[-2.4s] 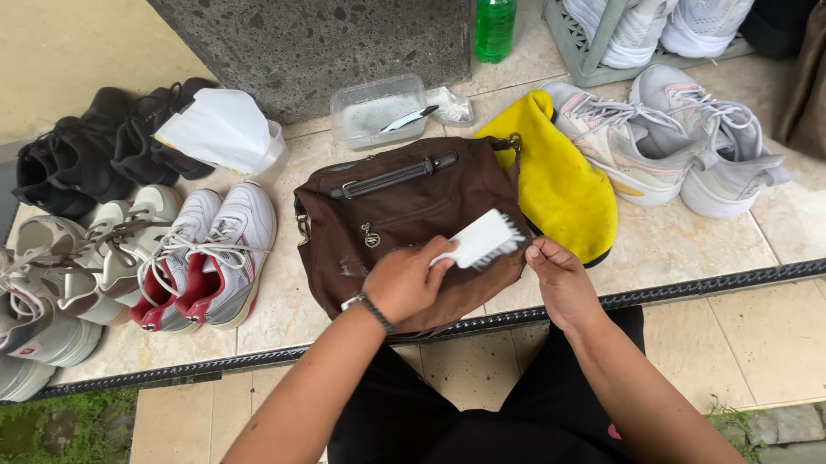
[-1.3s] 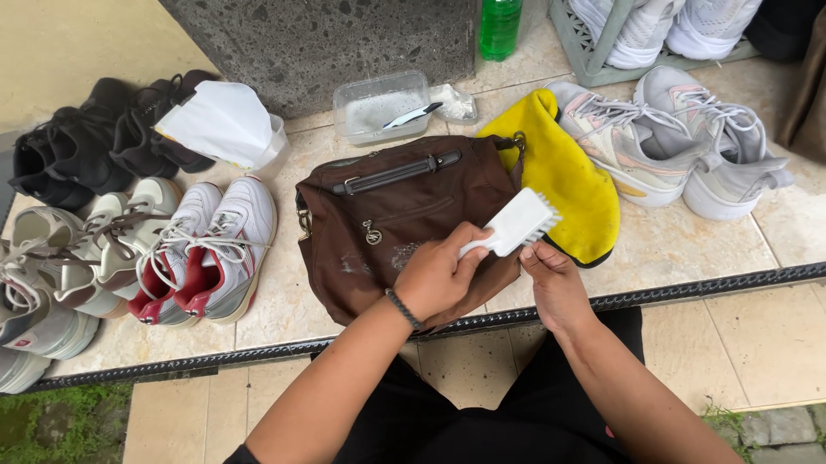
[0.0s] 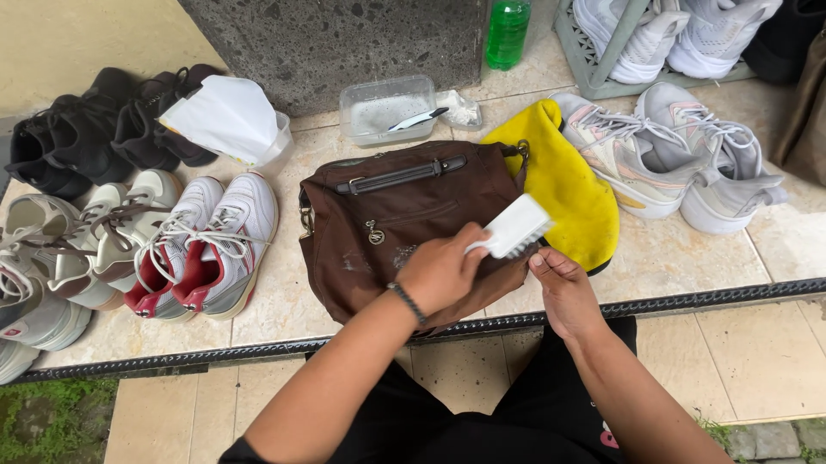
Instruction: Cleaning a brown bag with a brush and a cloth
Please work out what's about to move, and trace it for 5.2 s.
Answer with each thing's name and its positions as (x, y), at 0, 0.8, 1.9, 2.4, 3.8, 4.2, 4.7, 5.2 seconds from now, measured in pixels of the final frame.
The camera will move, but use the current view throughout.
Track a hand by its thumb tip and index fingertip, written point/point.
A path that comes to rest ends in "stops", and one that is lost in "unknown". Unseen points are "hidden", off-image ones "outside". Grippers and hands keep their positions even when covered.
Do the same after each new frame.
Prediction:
white long-handled scrub brush: (499, 236) (443, 254) (509, 230) (508, 234) (498, 236) (387, 263) (468, 244) (526, 241)
brown handbag: (413, 232) (416, 235) (414, 231) (413, 233) (417, 234) (419, 236) (419, 236) (433, 234)
left hand: (483, 254)/(483, 247) (426, 272)/(428, 264) (491, 243)/(488, 241) (489, 252)/(492, 243) (486, 252)/(483, 247) (374, 280)/(373, 270) (495, 286)/(469, 258) (346, 300)/(320, 294)
right hand: (535, 256)/(528, 261) (535, 260)/(527, 268) (525, 256)/(521, 270) (523, 263)/(515, 254) (531, 269)/(522, 255) (562, 255)/(559, 244) (464, 262)/(476, 233) (531, 244)/(533, 242)

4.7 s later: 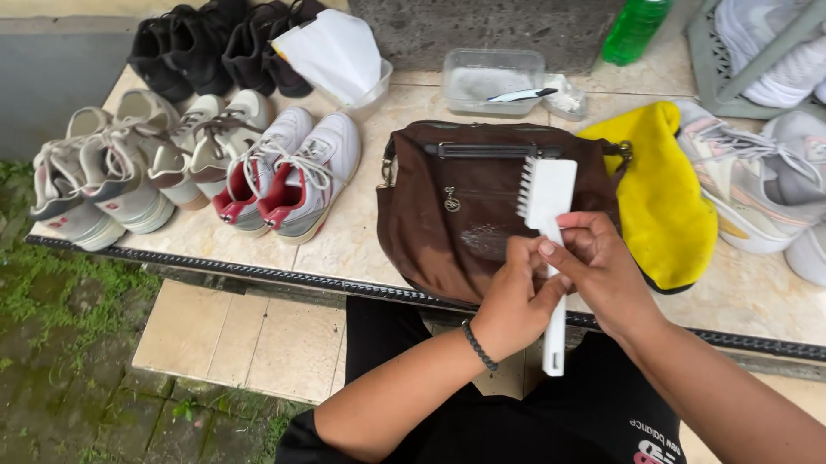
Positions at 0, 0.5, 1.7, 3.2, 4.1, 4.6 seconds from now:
white long-handled scrub brush: (551, 232) (604, 246) (583, 247) (563, 238) (466, 244) (584, 238)
left hand: (571, 279)/(549, 246) (410, 258)/(383, 247) (389, 239)/(390, 239) (387, 241)/(383, 241) stops
right hand: (542, 248)/(559, 224) (610, 249)/(610, 249) (582, 248)/(584, 250) (562, 237)/(566, 240) (466, 248)/(465, 247) (585, 239)/(580, 237)

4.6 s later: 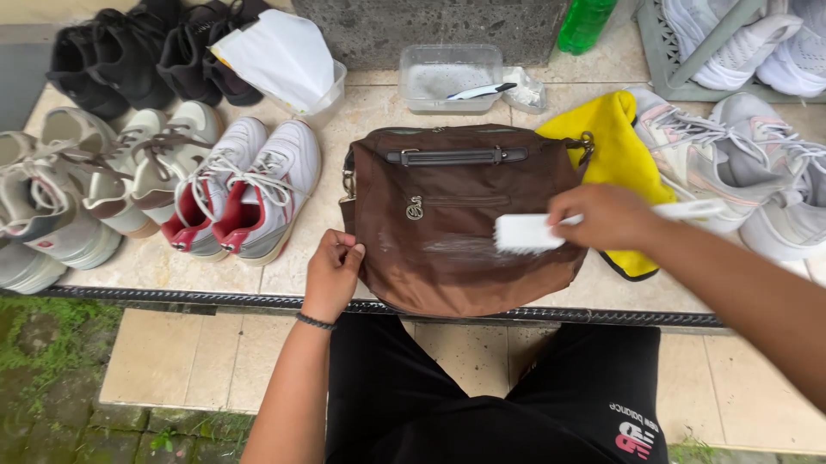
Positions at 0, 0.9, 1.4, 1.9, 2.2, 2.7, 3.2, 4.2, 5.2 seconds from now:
white long-handled scrub brush: (555, 228) (490, 245) (497, 211) (588, 219) (453, 238) (542, 209) (482, 76) (464, 83) (471, 52)
left hand: (356, 247)/(352, 245) (403, 309)/(364, 235) (375, 243)/(361, 228) (368, 243)/(354, 227) (370, 241)/(370, 233) (383, 217)/(391, 211) (371, 183)/(394, 184) (377, 178)/(398, 176) (378, 176)/(402, 170)
right hand: (556, 229)/(551, 227) (490, 251)/(486, 248) (497, 214)/(492, 207) (592, 221)/(587, 223) (453, 241)/(454, 238) (545, 212)/(544, 211) (492, 80)/(488, 68) (473, 83)/(467, 81) (483, 57)/(478, 50)

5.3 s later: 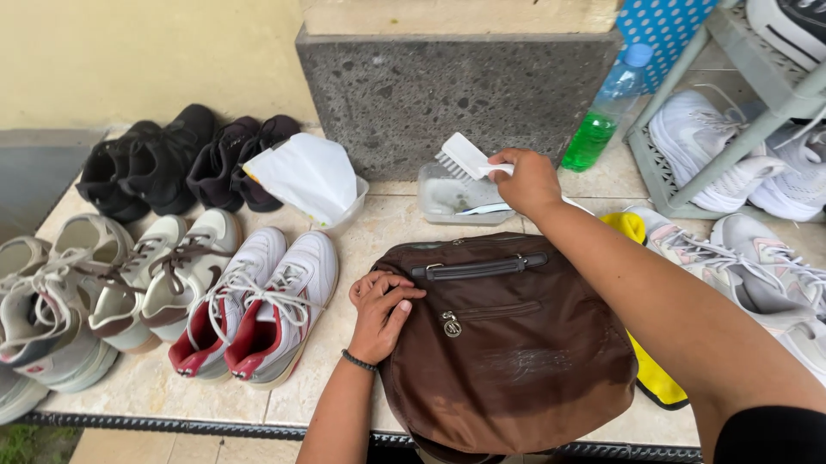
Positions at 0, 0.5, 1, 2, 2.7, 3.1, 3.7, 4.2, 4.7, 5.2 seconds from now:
white long-handled scrub brush: (487, 166) (486, 177) (492, 193) (578, 394) (545, 423) (500, 424) (510, 427) (460, 424) (507, 446) (577, 416)
left hand: (406, 301)/(427, 293) (409, 297)/(430, 291) (410, 299)/(429, 292) (413, 328)/(416, 302) (420, 333)/(419, 312) (418, 332)/(417, 312) (417, 333)/(415, 313) (420, 333)/(418, 311) (421, 335)/(419, 313) (413, 340)/(392, 310)
right hand: (498, 173)/(492, 164) (497, 184)/(492, 174) (504, 196)/(497, 191) (581, 400)/(587, 398) (555, 433)/(554, 422) (508, 433)/(504, 427) (515, 437)/(517, 433) (465, 433)/(466, 433) (514, 457)/(515, 452) (584, 425)/(575, 419)

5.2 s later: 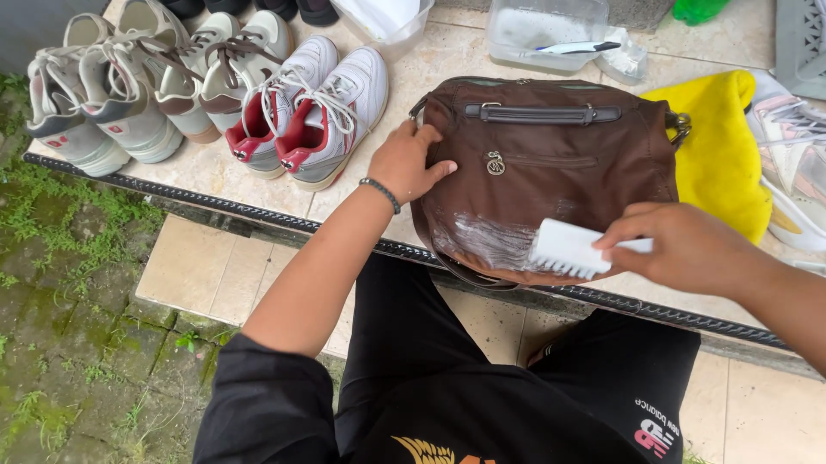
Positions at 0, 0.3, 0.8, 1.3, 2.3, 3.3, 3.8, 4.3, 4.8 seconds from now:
white long-handled scrub brush: (601, 249) (523, 230) (542, 229) (605, 245) (622, 254) (508, 254) (502, 224) (537, 222) (683, 239)
left hand: (453, 166)/(438, 137) (443, 208)/(436, 168) (432, 192)/(432, 165) (436, 204)/(434, 171) (420, 192)/(415, 165) (425, 205)/(415, 169) (423, 198)/(414, 166) (423, 209)/(412, 173) (414, 207)/(405, 173)
right hand: (606, 255)/(597, 253) (528, 240)/(519, 221) (546, 238)/(544, 229) (617, 255)/(613, 249) (630, 259)/(625, 259) (516, 264)/(511, 264) (503, 233)/(499, 231) (543, 232)/(537, 226) (697, 245)/(682, 246)

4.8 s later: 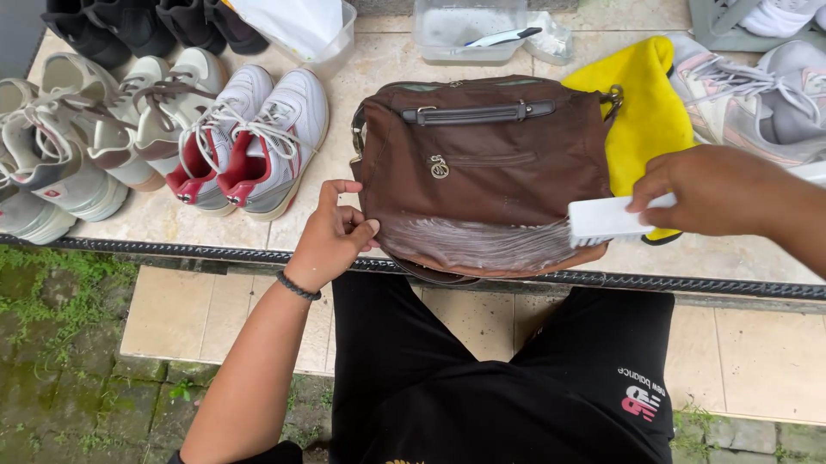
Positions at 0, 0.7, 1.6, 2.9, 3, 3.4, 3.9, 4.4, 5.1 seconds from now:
white long-handled scrub brush: (635, 213) (654, 200) (543, 196) (602, 212) (537, 229) (650, 219) (643, 223) (662, 205) (627, 219)
brown handbag: (483, 178) (484, 174) (486, 176) (483, 182) (481, 182) (481, 185) (482, 184) (489, 182) (502, 172)
left hand: (371, 225)/(357, 192) (372, 226)/(355, 205) (370, 225)/(355, 202) (371, 232)/(356, 216) (369, 231)/(353, 215) (371, 231)/(352, 219) (371, 232)/(353, 220) (373, 224)/(348, 214) (471, 231)/(465, 223)
right hand: (649, 216)/(636, 219) (657, 206)/(647, 202) (549, 204)/(533, 182) (608, 227)/(588, 193) (540, 239)/(521, 211) (655, 225)/(627, 202) (647, 231)/(617, 209) (670, 212)/(646, 182) (625, 211)/(611, 212)

